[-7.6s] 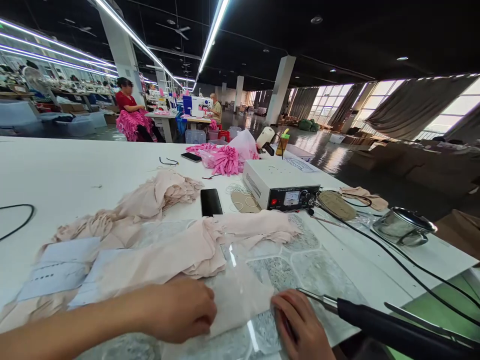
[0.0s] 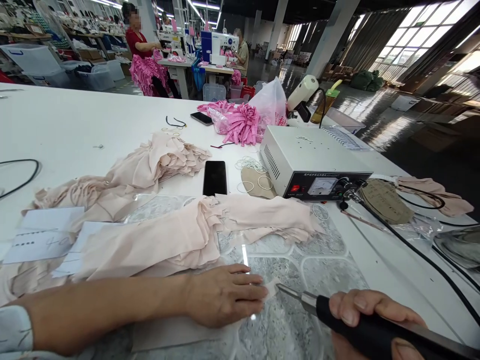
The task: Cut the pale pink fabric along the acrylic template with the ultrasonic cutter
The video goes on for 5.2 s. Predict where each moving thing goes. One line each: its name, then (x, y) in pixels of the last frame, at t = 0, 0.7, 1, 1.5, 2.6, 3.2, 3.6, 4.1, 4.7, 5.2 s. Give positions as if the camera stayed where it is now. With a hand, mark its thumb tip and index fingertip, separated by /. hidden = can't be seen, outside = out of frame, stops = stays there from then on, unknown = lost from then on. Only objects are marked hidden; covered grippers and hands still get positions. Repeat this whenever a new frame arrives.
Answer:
single pale pink fabric piece: (195, 330) (225, 266) (223, 265) (193, 330) (213, 295) (207, 296) stops
black handheld ultrasonic cutter: (390, 338) outside outside outside outside outside outside outside outside outside
left hand: (254, 310)/(258, 308) (249, 330)/(257, 323) (257, 326)/(268, 319) (259, 311)/(267, 307) (268, 307)/(273, 295) (268, 310)/(276, 304) (265, 304)/(279, 294) (263, 302)/(281, 295) (260, 305)/(283, 304) (266, 309)/(285, 310)
right hand: (405, 335)/(381, 314) outside/(424, 348) outside/(428, 354) outside/(424, 347) outside/(434, 346) (432, 353)/(421, 334) (438, 352)/(422, 332) (433, 352)/(423, 334) outside/(434, 359) outside/(398, 344)

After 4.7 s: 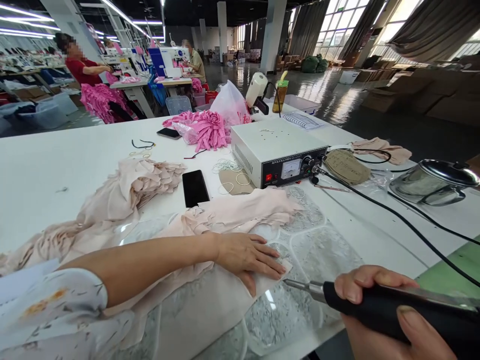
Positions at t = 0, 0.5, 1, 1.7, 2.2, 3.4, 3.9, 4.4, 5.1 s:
single pale pink fabric piece: (212, 303) (212, 303) (212, 303) (212, 303) (212, 303) (212, 303) (208, 334) (261, 313) (265, 307)
black handheld ultrasonic cutter: (405, 315) (382, 311) (371, 309) (354, 311) hidden (338, 318) (391, 306) (411, 311) (384, 275)
left hand: (261, 296)/(281, 287) (265, 297)/(283, 291) (264, 294)/(280, 293) (259, 297)/(276, 296) (259, 297)/(272, 296) (257, 300)/(276, 297) (253, 306)/(257, 288) (258, 332)/(264, 295) (255, 322)/(273, 292)
right hand: (402, 303)/(383, 285) (375, 301)/(358, 284) (363, 294)/(352, 288) (355, 300)/(344, 294) unknown

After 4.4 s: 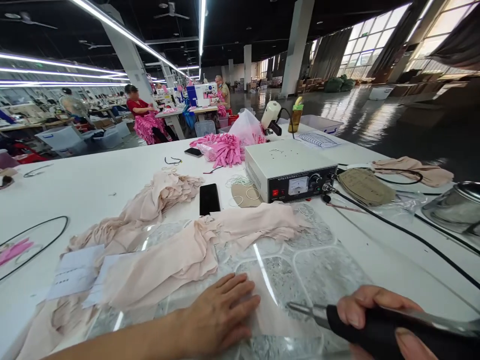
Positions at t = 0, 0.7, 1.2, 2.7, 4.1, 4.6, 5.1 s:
black handheld ultrasonic cutter: (401, 335) (377, 294) (367, 282) (355, 287) (326, 272) (351, 289) (378, 294)
left hand: (250, 338)/(260, 303) (249, 326)/(269, 301) (248, 301)/(262, 294) (250, 307)/(252, 301) (241, 310)/(255, 301) (239, 306)/(261, 295) (250, 294)/(276, 283)
right hand: (405, 322)/(387, 303) (357, 276)/(350, 268) (348, 266)/(340, 260) (345, 277)/(338, 268) (316, 260)/(316, 260) (352, 278)/(340, 271) (356, 276)/(344, 269)

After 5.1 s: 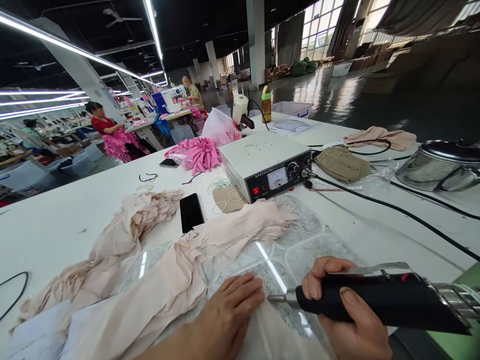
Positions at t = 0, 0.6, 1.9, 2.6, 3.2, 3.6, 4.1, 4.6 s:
black handheld ultrasonic cutter: (367, 298) (374, 299) (352, 291) (376, 308) (373, 308) (366, 306) (363, 304) (398, 325)
left hand: (244, 316)/(269, 297) (253, 320)/(269, 300) (253, 321)/(269, 301) (252, 322)/(270, 305) (251, 323)/(272, 304) (253, 322)/(273, 304) (253, 320)/(272, 305) (253, 317)/(269, 302)
right hand: (342, 280)/(329, 273) (353, 285)/(334, 275) (328, 278)/(319, 271) (360, 294)/(343, 287) (355, 292)/(338, 287) (349, 292)/(334, 286) (338, 289)/(328, 284) (382, 305)/(361, 298)

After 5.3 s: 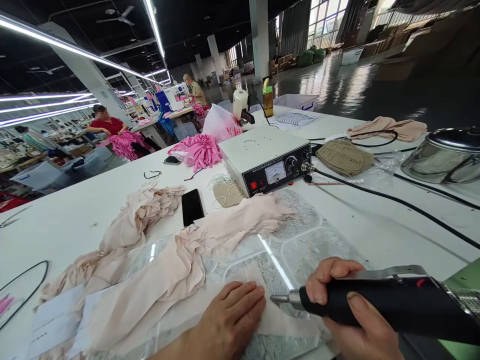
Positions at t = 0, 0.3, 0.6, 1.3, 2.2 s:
black handheld ultrasonic cutter: (371, 303) (364, 298) (359, 297) (363, 291) (367, 303)
right hand: (355, 288)/(338, 279) (349, 285)/(333, 277) (347, 283)/(330, 278) (353, 276)/(340, 268) (354, 287)/(339, 280)

